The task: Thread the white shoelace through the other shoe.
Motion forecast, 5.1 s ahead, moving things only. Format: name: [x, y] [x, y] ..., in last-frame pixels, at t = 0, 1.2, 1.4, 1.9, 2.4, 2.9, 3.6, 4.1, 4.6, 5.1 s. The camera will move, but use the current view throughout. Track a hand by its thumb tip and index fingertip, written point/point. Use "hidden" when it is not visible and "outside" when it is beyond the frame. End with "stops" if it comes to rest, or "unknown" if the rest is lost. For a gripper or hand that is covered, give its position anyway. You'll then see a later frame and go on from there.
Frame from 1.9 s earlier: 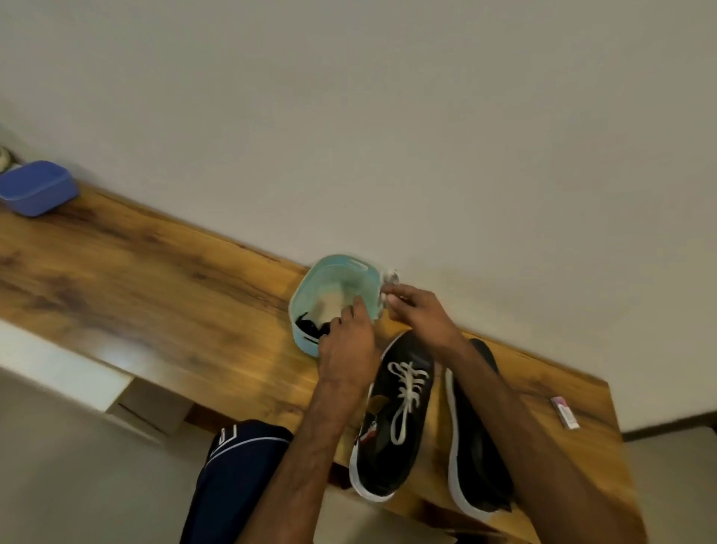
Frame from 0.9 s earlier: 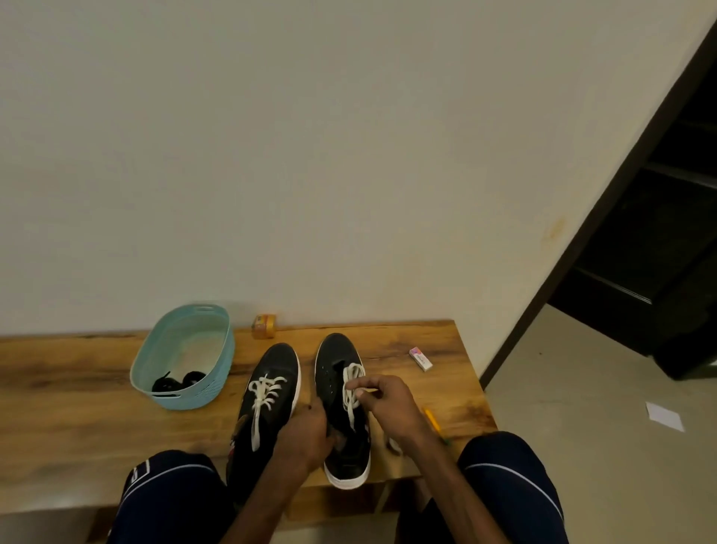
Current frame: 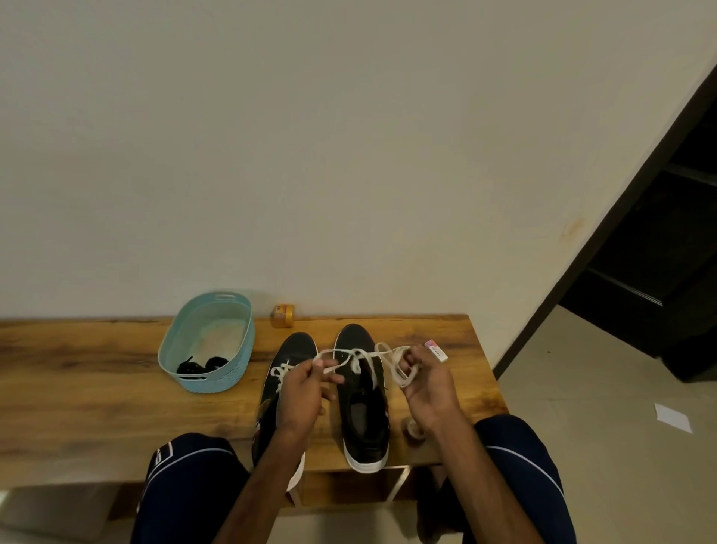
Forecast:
white shoelace: [379, 359] [387, 387] [382, 376] [377, 386] [387, 357] [399, 417] [414, 416] [418, 421] [412, 433] [424, 433]
black sneaker with white sole: [362, 398] [362, 398] [362, 398] [362, 398] [362, 398] [362, 398] [362, 398] [366, 393] [354, 426] [353, 425]
left hand: [317, 360]/[334, 362] [344, 359]/[357, 357] [340, 352]/[356, 352] [356, 365]/[368, 367] [320, 356]/[333, 361] [370, 391]/[382, 377] [378, 434]/[408, 405] [360, 387]/[353, 359] [344, 397]/[344, 384] [355, 384]/[356, 375]
right hand: [411, 350]/[409, 348] [427, 379]/[424, 375] [412, 368]/[413, 354] [366, 387]/[366, 367] [432, 345]/[427, 349] [436, 358]/[431, 353] [421, 347]/[411, 338] [421, 356]/[408, 353] [397, 379]/[388, 380] [379, 380]/[378, 381]

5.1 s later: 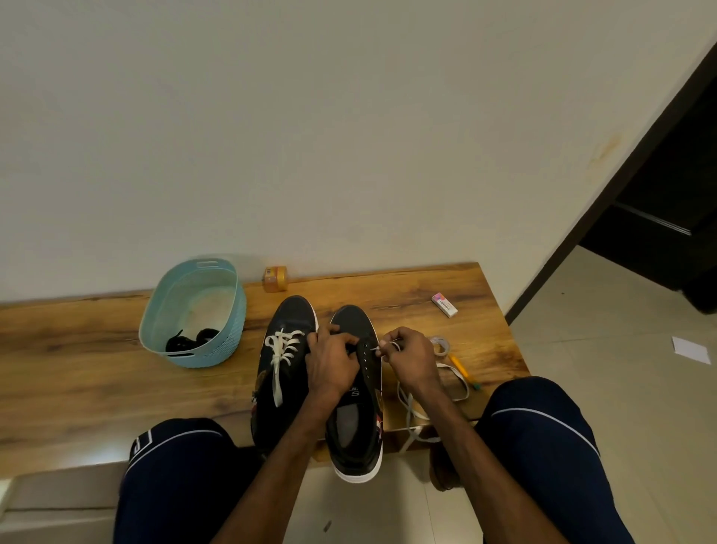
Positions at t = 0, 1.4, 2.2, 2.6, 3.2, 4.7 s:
white shoelace: [435, 395] [441, 386] [439, 381] [439, 382] [438, 383] [432, 393]
left hand: [357, 348]/[357, 338] [365, 348]/[364, 336] [343, 330]/[345, 329] [335, 345]/[340, 351] [328, 353]/[345, 346] [306, 319]/[317, 331]
right hand: [383, 342]/[381, 343] [380, 340]/[377, 340] [359, 329]/[355, 330] [362, 328]/[360, 332] [350, 343]/[352, 343] [352, 381]/[383, 345]

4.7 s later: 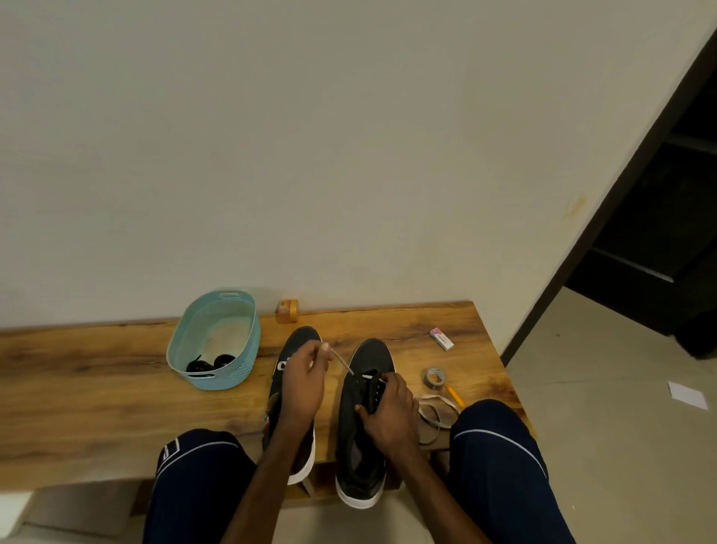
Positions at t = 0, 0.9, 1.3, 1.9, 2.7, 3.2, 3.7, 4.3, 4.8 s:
white shoelace: [428, 413] [362, 366] [348, 376] [361, 381] [358, 381] [369, 402] [387, 347] [386, 356] [380, 370]
left hand: [318, 343]/[328, 354] [354, 380]/[351, 361] [328, 360]/[329, 368] [321, 376]/[334, 379] [336, 436]/[346, 431] [339, 362]/[340, 348] [362, 180]/[363, 159] [381, 152]/[370, 133] [326, 200]/[326, 188]
right hand: [356, 404]/[385, 372] [355, 410]/[384, 375] [353, 411]/[384, 375] [411, 383]/[420, 384] [408, 437]/[405, 422] [382, 360]/[372, 355] [412, 184]/[398, 177] [394, 145]/[396, 144] [443, 183]/[436, 181]

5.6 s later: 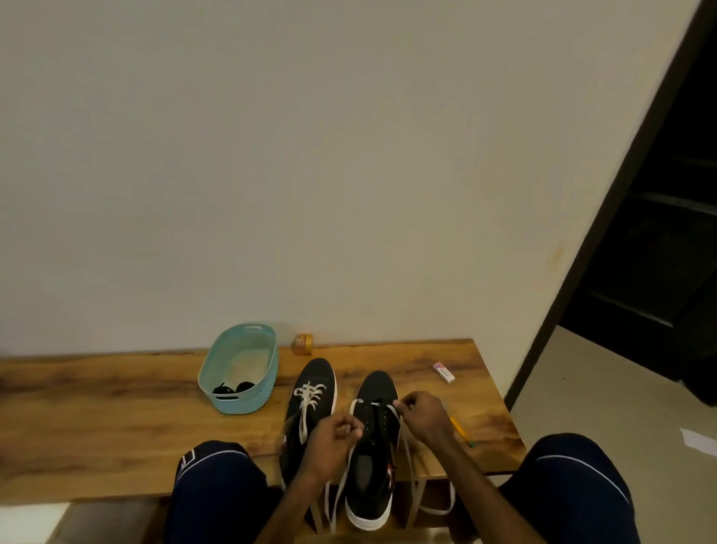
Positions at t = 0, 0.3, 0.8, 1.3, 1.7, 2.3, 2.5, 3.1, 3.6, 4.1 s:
white shoelace: [387, 407] [374, 403] [377, 406] [383, 405] [376, 335] [384, 329] [385, 328] [388, 409] [398, 406] [375, 404]
left hand: [360, 434]/[364, 432] [375, 439]/[377, 436] [375, 444]/[378, 442] [355, 374]/[357, 368] [369, 237]/[370, 228] [381, 202]/[382, 186] [377, 201]/[374, 191] [315, 342]/[316, 343] [387, 416]/[372, 410] [377, 413]/[360, 411]
right hand: [393, 400]/[398, 410] [387, 403]/[394, 415] [391, 412]/[396, 419] [402, 356]/[398, 344] [385, 229]/[384, 223] [393, 205]/[396, 194] [397, 205]/[398, 196] [422, 339]/[418, 336] [398, 369]/[396, 368] [381, 403]/[380, 399]

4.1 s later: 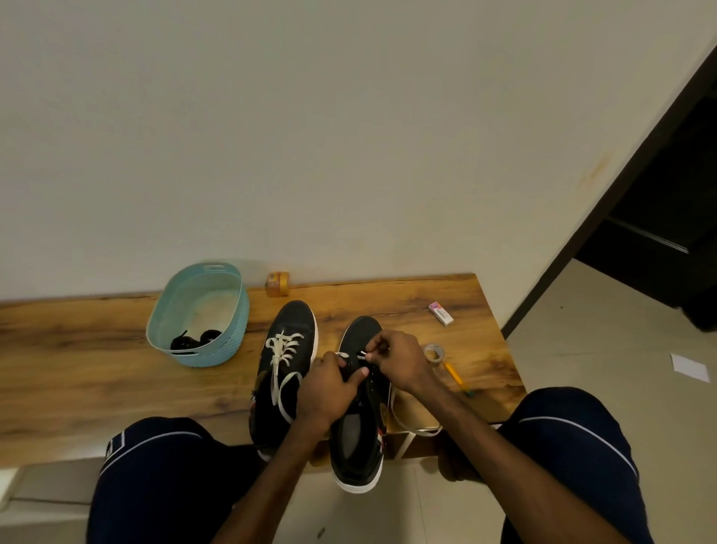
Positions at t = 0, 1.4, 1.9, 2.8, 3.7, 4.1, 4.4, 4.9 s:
white shoelace: [361, 357] [344, 360] [323, 373] [321, 376] [331, 364] [353, 364] [338, 366] [364, 363]
left hand: [363, 367]/[343, 365] [342, 360]/[341, 359] [299, 320]/[303, 322] [306, 316]/[310, 322] [334, 368]/[321, 353] [344, 362]/[343, 354] [332, 365]/[325, 378] [344, 371]/[343, 365]
right hand: [368, 356]/[367, 351] [355, 357]/[354, 348] [351, 367]/[348, 352] [354, 365]/[359, 343] [357, 364]/[360, 356] [359, 365]/[359, 358] stops

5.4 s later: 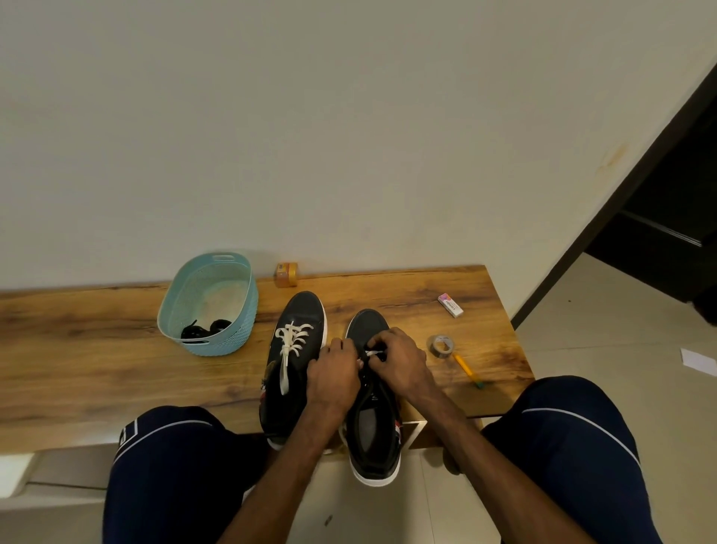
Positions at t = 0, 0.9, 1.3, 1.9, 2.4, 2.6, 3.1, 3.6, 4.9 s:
white shoelace: [366, 356] [369, 355] [354, 357] [338, 333] [335, 332] [336, 332] [344, 380] [348, 357] [330, 335]
black sneaker with white sole: [371, 397] [371, 398] [371, 399] [381, 379] stops
left hand: [360, 354]/[351, 347] [354, 360]/[350, 349] [351, 350]/[339, 340] [303, 283]/[320, 276] [281, 302]/[290, 293] [260, 312]/[267, 312] [363, 339]/[373, 341] [352, 330]/[358, 340] [383, 345]/[380, 331]
right hand: [369, 359]/[369, 347] [373, 359]/[372, 343] [374, 359]/[374, 341] [367, 317]/[362, 312] [354, 340]/[342, 352] [378, 320]/[368, 327] [369, 344]/[370, 335] [379, 362]/[391, 337] [395, 341]/[392, 340]

